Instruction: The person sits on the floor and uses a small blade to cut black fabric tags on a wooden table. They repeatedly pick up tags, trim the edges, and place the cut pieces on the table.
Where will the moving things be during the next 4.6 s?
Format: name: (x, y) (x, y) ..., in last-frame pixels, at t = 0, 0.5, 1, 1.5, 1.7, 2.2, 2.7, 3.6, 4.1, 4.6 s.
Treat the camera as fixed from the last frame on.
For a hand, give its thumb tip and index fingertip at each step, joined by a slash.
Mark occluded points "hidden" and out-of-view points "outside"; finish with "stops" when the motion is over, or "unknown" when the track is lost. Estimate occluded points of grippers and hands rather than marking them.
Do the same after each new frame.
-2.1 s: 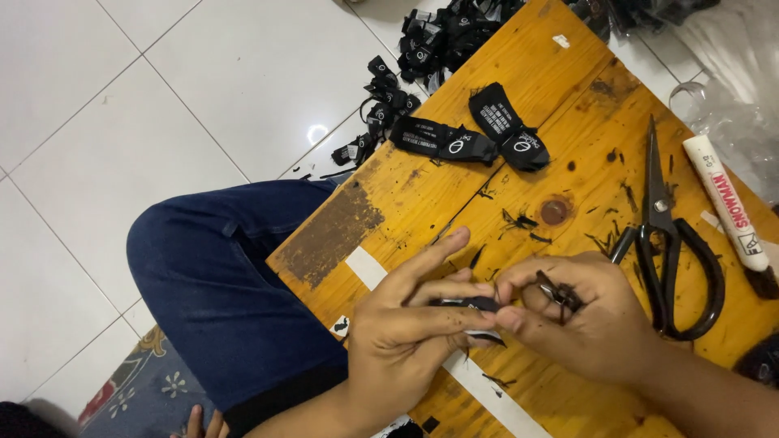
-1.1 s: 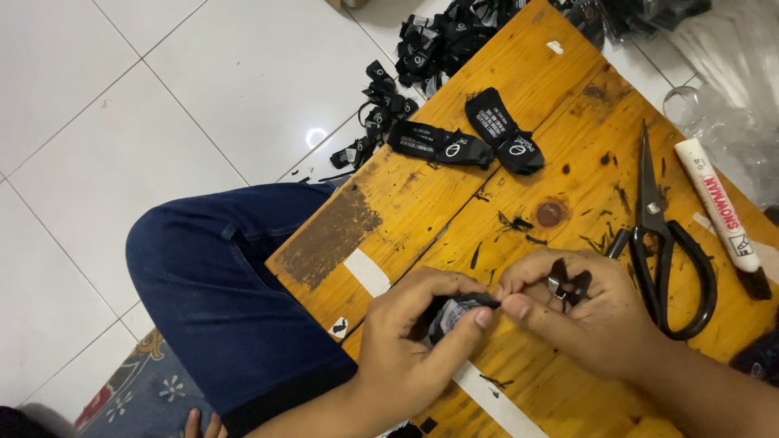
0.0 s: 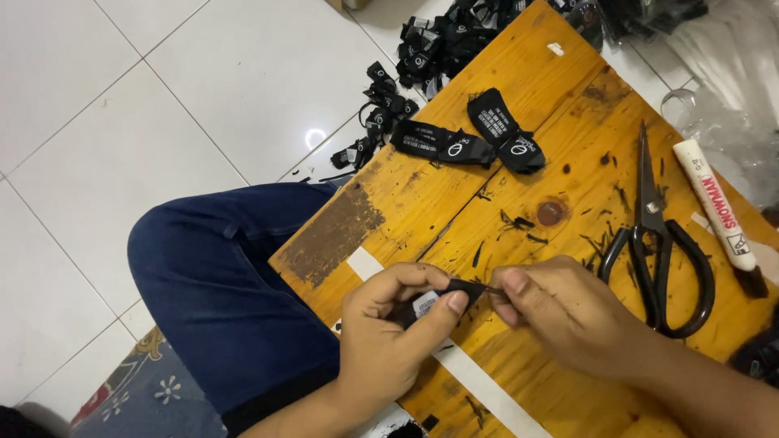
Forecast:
left hand: (460, 300)/(450, 284) (469, 302)/(459, 286) (468, 302)/(457, 289) (467, 302)/(458, 290) (468, 303)/(459, 291) (471, 303)/(461, 294) (472, 304)/(465, 296) stops
right hand: (504, 272)/(513, 327) (500, 277)/(528, 326) (498, 277)/(525, 324) (497, 276)/(527, 325) (498, 276)/(524, 323) (498, 278)/(529, 322) (496, 277)/(527, 323) (495, 278)/(533, 328) stops

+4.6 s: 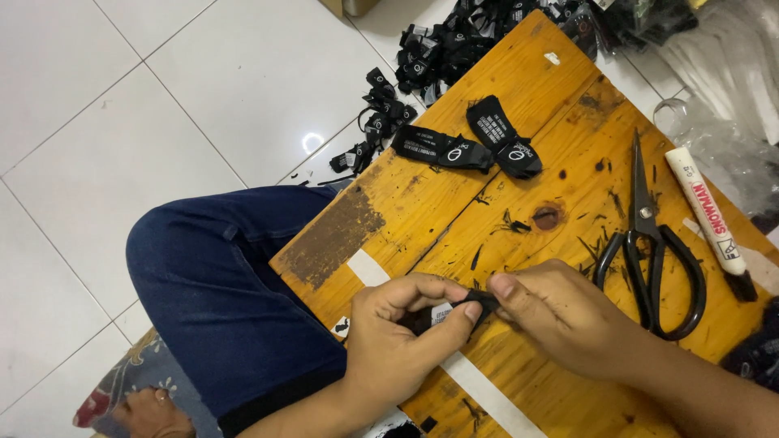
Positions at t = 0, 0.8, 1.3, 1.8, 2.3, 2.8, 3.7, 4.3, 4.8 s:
bundle of black fabric tags: (446, 311) (435, 273) (550, 227) (506, 263) (534, 229) outside (727, 324) stops
small black thread snips: hidden (504, 304) (635, 251) (590, 301) (602, 263) (610, 252) (612, 239) (677, 260) (602, 274)
bundle of black fabric tags: (503, 139) (503, 139) (503, 139) (503, 139) (503, 139) (503, 139) (503, 139) (571, 155) (445, 306)
left hand: (475, 307)/(468, 299) (333, 255)/(413, 234) (331, 280)/(384, 263) (461, 344)/(478, 324) (539, 289)/(532, 276) outside (480, 145)/(553, 61) (571, 183)/(571, 161) (452, 275)/(482, 300)
right hand: (492, 280)/(533, 328) (439, 330)/(443, 277) (545, 279)/(572, 277) (510, 324)/(535, 325) (625, 240)/(577, 254) (630, 225)/(556, 243) (628, 208)/(590, 258) (702, 241)/(637, 274) (512, 294)/(572, 297)

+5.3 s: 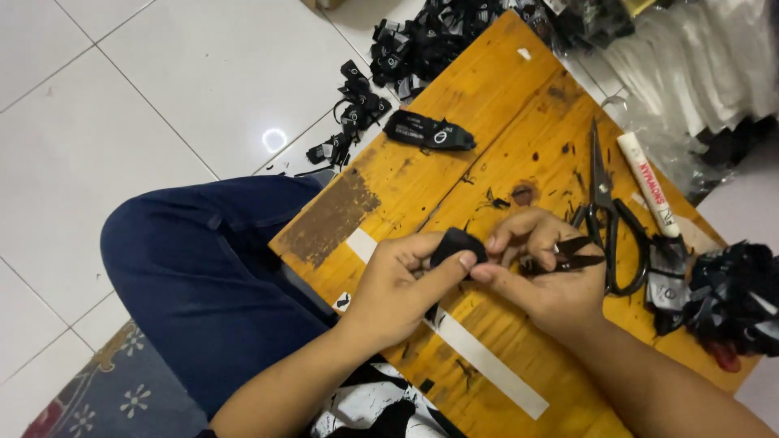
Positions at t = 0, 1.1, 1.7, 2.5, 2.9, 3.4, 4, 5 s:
small black thread snips: (566, 257) (561, 250) (584, 221) (484, 252) stops
bundle of black fabric tags: (454, 253) (450, 253) (440, 250) (429, 249) (431, 249) (433, 254) (435, 252) (443, 258)
left hand: (471, 257)/(482, 263) (468, 263)/(478, 271) (457, 250)/(469, 256) (447, 249)/(458, 245) (451, 253)/(463, 244) (454, 256)/(466, 253) (456, 256)/(469, 251) (465, 262)/(478, 260)
right hand: (480, 267)/(542, 274) (492, 256)/(542, 270) (512, 219)/(553, 244) (488, 225)/(495, 293) (489, 229)/(503, 289) (487, 227)/(500, 290) stops

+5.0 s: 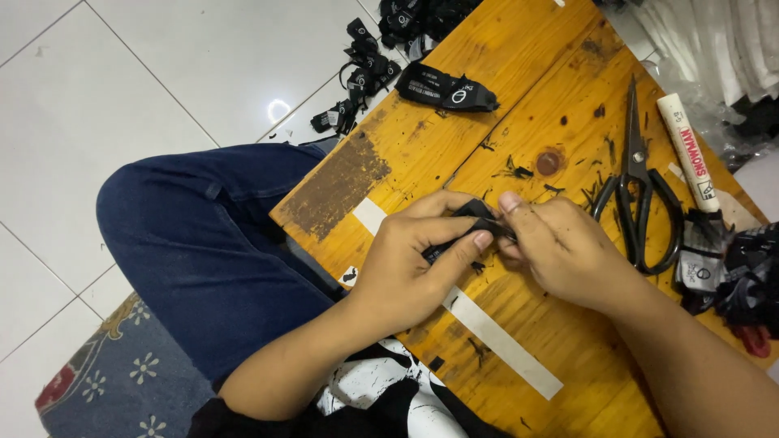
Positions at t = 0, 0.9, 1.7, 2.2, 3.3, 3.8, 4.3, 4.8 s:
small black thread snips: (504, 229) (503, 232) (506, 228) (504, 231) (504, 232) (583, 202) (541, 277) (572, 233)
left hand: (487, 237)/(501, 235) (493, 239)/(507, 237) (485, 232)/(499, 222) (496, 239)/(509, 240) (493, 238)/(505, 238) (449, 221)/(487, 221) (456, 216)/(495, 175) (475, 241)/(476, 161)
right hand: (502, 199)/(522, 266) (501, 201)/(530, 274) (505, 193)/(536, 269) (499, 202)/(520, 278) (495, 198)/(528, 279) (526, 216)/(525, 202) (469, 269)/(469, 266) (486, 226)/(502, 205)

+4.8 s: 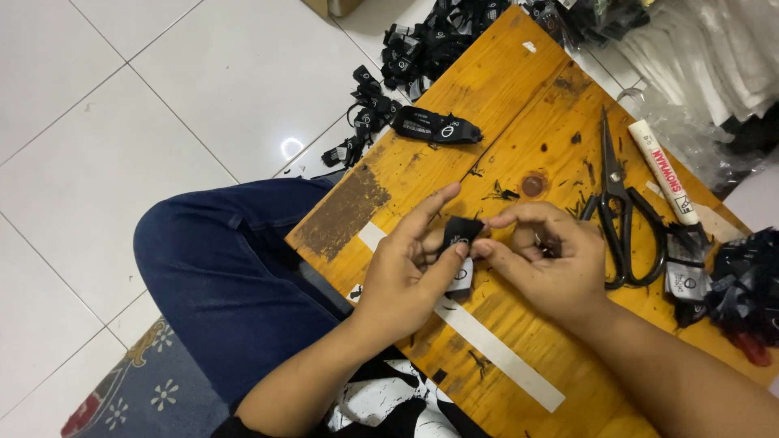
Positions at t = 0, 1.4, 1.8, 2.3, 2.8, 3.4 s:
small black thread snips: (547, 245) (551, 262) (546, 257) (547, 230) (520, 240) (486, 241)
bundle of black fabric tags: (458, 255) (466, 253) (465, 253) (462, 253) (452, 249) (442, 247)
left hand: (462, 255)/(459, 186) (454, 237)/(470, 222) (473, 260)/(478, 249) (462, 251)/(469, 251) (467, 247)/(468, 245) (460, 243)/(462, 233)
right hand: (473, 242)/(484, 223) (479, 244)/(484, 244) (478, 249)/(482, 247) (513, 232)/(494, 227) (507, 228)/(483, 257) (499, 206)/(488, 270)

